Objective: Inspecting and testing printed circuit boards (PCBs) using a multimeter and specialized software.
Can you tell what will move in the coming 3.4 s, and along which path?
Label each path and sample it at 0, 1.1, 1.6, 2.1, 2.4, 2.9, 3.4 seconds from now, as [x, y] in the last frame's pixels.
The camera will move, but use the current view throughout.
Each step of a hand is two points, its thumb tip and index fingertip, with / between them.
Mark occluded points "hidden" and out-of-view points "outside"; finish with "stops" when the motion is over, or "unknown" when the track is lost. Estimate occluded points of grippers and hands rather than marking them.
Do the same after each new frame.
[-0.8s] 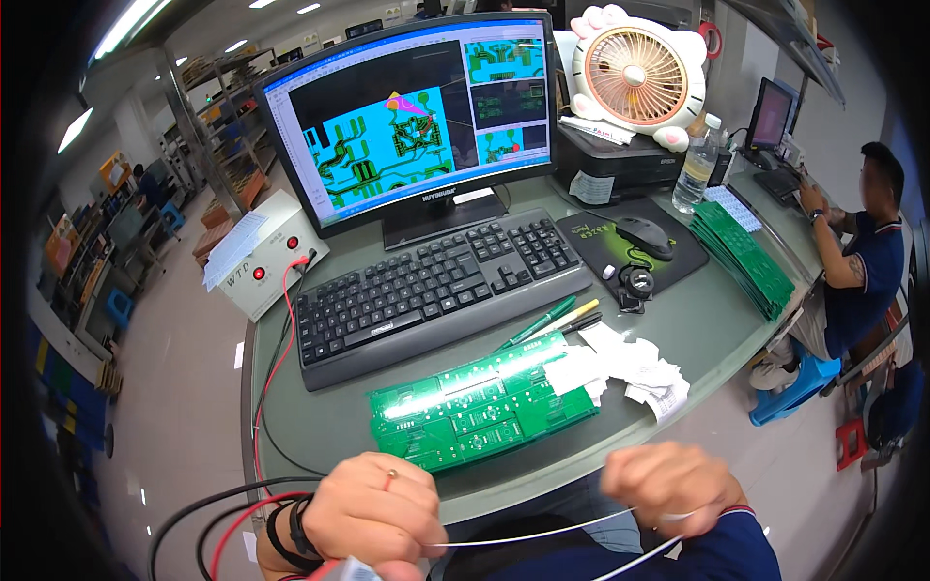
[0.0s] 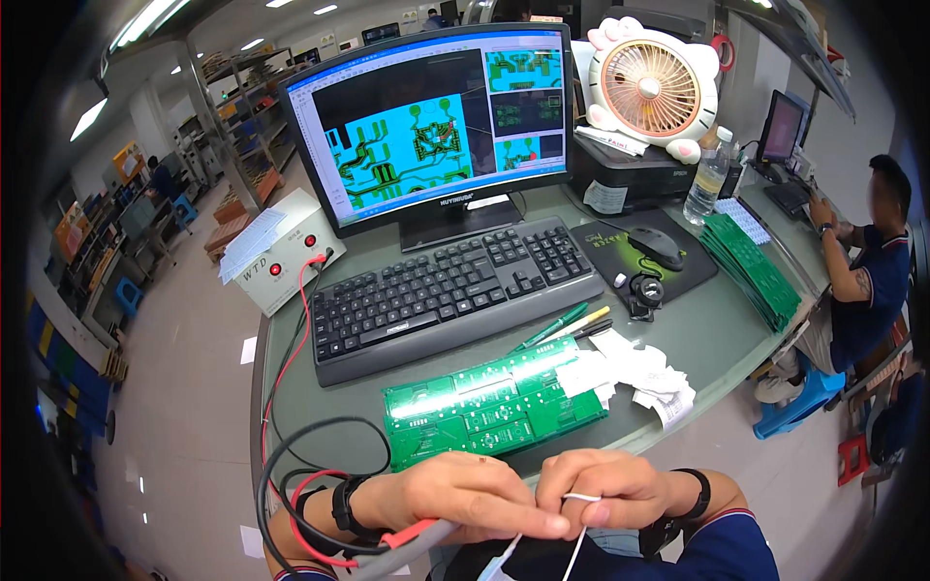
red and grey test probes with leads: [405, 548] [395, 578] [314, 557] [370, 565] [349, 540] outside [247, 487]
face mask with white ear loops: [498, 568] [523, 562] outside outside [495, 559] outside [831, 513]
left hand: [513, 536]/[556, 526] [483, 557]/[459, 552] outside/[390, 559] [417, 567]/[380, 555] [422, 571]/[395, 553] outside [327, 476]/[369, 404]
right hand: [587, 518]/[570, 537] outside/[628, 551] unknown

